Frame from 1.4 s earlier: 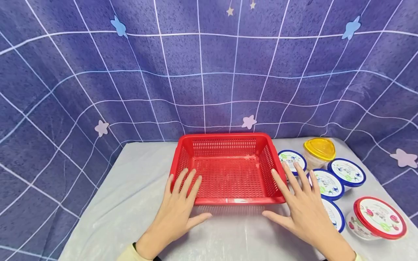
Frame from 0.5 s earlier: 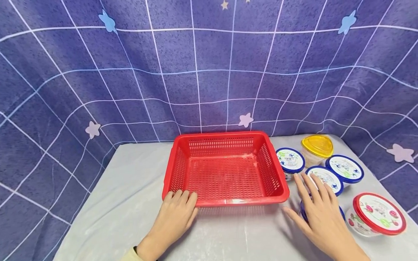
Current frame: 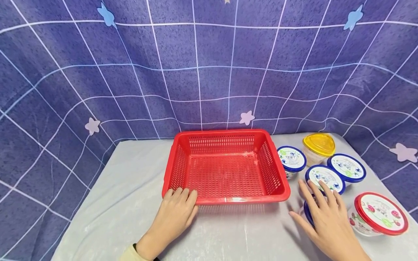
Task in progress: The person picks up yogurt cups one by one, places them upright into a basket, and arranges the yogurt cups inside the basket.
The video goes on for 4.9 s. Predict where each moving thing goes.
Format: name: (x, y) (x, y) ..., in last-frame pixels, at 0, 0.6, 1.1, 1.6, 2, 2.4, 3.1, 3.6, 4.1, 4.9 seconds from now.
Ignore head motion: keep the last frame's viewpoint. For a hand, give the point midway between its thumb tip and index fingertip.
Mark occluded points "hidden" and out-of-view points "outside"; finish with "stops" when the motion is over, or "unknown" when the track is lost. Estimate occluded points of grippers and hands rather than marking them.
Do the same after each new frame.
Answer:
yogurt cup with blue lid: (323, 214) (323, 214) (318, 215) (318, 213) (319, 206) (314, 191) (303, 175) (294, 166) (283, 159) (269, 151)
right hand: (290, 199) (291, 203) (292, 208) (291, 206) (292, 201) (295, 187) (291, 169) (283, 161) (272, 154) (258, 148)

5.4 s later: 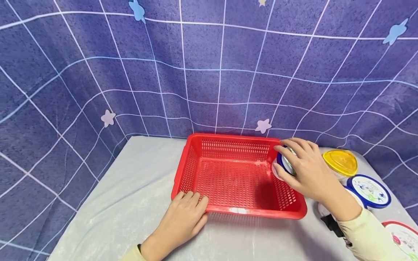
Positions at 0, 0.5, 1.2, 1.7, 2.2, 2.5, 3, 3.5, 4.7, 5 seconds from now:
yogurt cup with blue lid: (286, 163) (280, 160) (273, 159) (268, 159) (264, 162) (262, 162) (262, 162) (262, 162) stops
right hand: (271, 157) (265, 156) (258, 155) (252, 157) (248, 162) (247, 161) (245, 160) (245, 158) (282, 171) (295, 177)

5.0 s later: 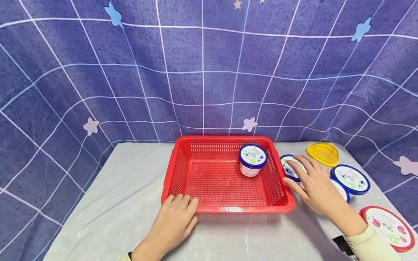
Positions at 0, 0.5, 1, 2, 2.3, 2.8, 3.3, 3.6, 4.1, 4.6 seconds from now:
right hand: (281, 172) (295, 180) (304, 187) (344, 205) (359, 209) (366, 210) (362, 211) (363, 211) (370, 208) (367, 206)

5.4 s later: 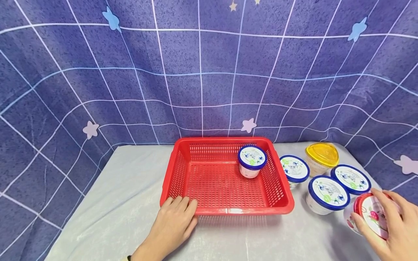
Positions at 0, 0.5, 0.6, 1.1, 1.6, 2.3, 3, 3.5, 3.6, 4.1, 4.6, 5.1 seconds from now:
yogurt cup with red lid: (371, 215) (365, 204) (364, 201) (347, 188) (325, 182) (303, 178) (281, 176) (274, 178) (273, 178) (267, 181) (264, 184) (262, 188)
right hand: (362, 204) (356, 195) (354, 192) (334, 182) (311, 177) (286, 176) (264, 172) (255, 177) (255, 177) (249, 180) (246, 183) (245, 186)

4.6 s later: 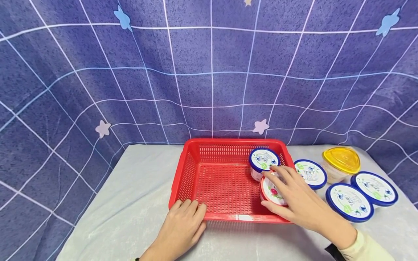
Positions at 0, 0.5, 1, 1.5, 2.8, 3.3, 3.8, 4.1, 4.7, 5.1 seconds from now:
yogurt cup with red lid: (277, 190) (274, 195) stops
right hand: (258, 189) (257, 192) (254, 192) (254, 191) (295, 194) (313, 193) (322, 193) stops

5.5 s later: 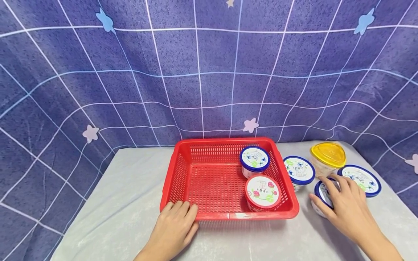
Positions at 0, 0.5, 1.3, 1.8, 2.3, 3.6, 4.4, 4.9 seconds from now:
yogurt cup with blue lid: (331, 197) (334, 194) (329, 188) (320, 182) (303, 173) (261, 155) (244, 152) (233, 149)
right hand: (310, 188) (314, 186) (310, 180) (302, 175) (287, 167) (246, 151) (227, 149) (218, 148)

